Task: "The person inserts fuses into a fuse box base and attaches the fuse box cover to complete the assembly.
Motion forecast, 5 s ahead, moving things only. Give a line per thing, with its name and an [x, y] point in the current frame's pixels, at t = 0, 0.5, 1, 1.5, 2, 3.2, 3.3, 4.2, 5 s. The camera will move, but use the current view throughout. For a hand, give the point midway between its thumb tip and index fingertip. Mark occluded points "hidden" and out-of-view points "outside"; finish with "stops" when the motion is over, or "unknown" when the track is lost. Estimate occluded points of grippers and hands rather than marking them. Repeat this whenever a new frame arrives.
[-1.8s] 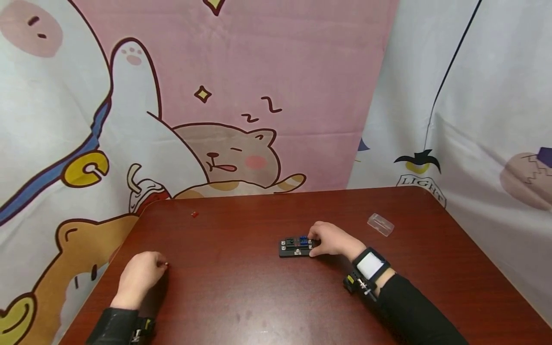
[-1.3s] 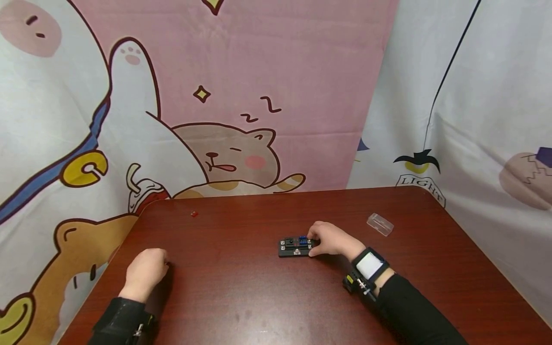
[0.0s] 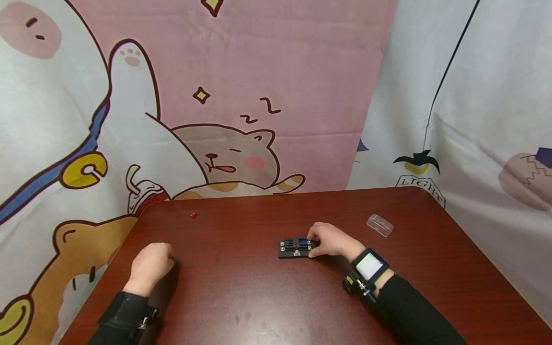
small red blade fuse: hidden [192, 250] [217, 242] [242, 237] [265, 237] [291, 237] [291, 237] [290, 240] hidden
left hand: [167, 263] [186, 254] [213, 243] [237, 239] [262, 239] [290, 236] stops

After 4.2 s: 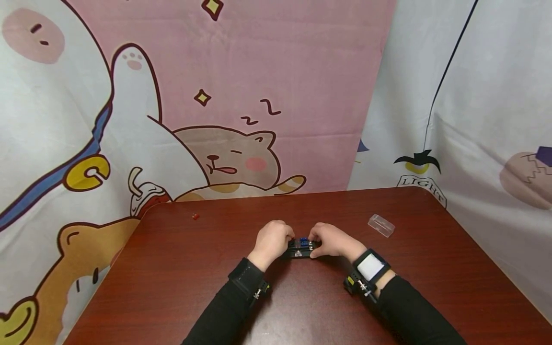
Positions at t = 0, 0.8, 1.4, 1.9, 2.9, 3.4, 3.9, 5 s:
left hand: [291, 238] [291, 240] [290, 241] [290, 242] [288, 240] [250, 223] [211, 215] [193, 214]

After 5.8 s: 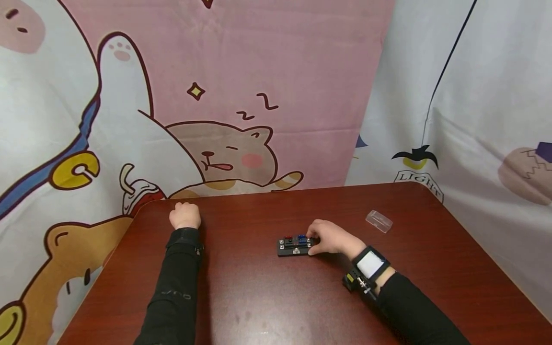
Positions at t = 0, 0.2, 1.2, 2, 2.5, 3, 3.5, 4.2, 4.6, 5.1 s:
small red blade fuse: hidden hidden hidden hidden hidden hidden [251, 223] [272, 231] [281, 237] [289, 240]
left hand: [189, 213] [189, 213] [189, 214] [201, 214] [218, 215] [233, 218] [248, 221] [271, 231] [280, 236] [288, 240]

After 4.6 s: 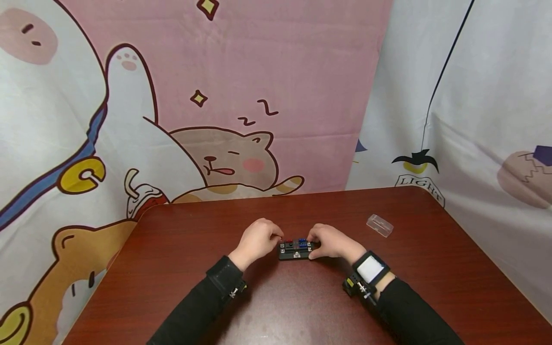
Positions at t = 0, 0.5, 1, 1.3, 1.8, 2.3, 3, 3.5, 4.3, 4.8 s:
small red blade fuse: [281, 240] [289, 243] [292, 245] [292, 245] [292, 245] [293, 246] hidden hidden [289, 246] [289, 246]
left hand: [280, 239] [289, 243] [291, 245] [292, 246] [292, 247] [292, 247] [291, 248] [291, 247] [287, 246] [280, 251]

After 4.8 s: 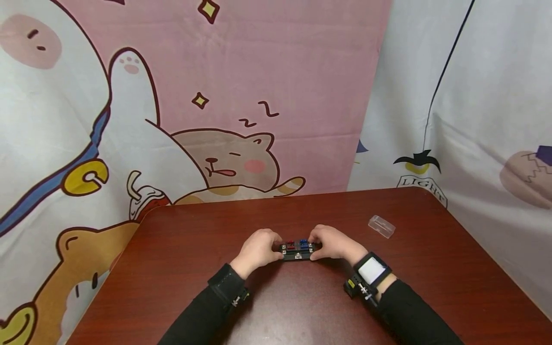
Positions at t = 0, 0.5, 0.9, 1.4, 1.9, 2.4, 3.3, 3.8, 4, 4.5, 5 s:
clear plastic fuse box cover: [382, 226] [382, 226] [382, 226] [382, 226] [382, 226] [381, 225] [380, 223] [372, 224] [362, 224] [337, 227] [318, 230]
right hand: [310, 254] [310, 254] [310, 254] [310, 253] [324, 242] [356, 223] [384, 228] [376, 227] [366, 227] [339, 229] [319, 232]

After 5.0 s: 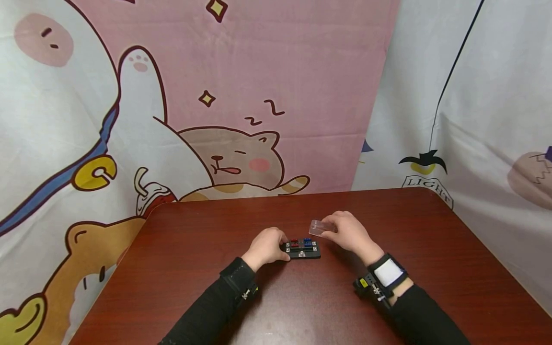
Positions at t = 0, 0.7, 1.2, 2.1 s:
clear plastic fuse box cover: [323, 229] [304, 236] [300, 240] [301, 242]
right hand: [323, 231] [304, 238] [300, 242] [300, 244]

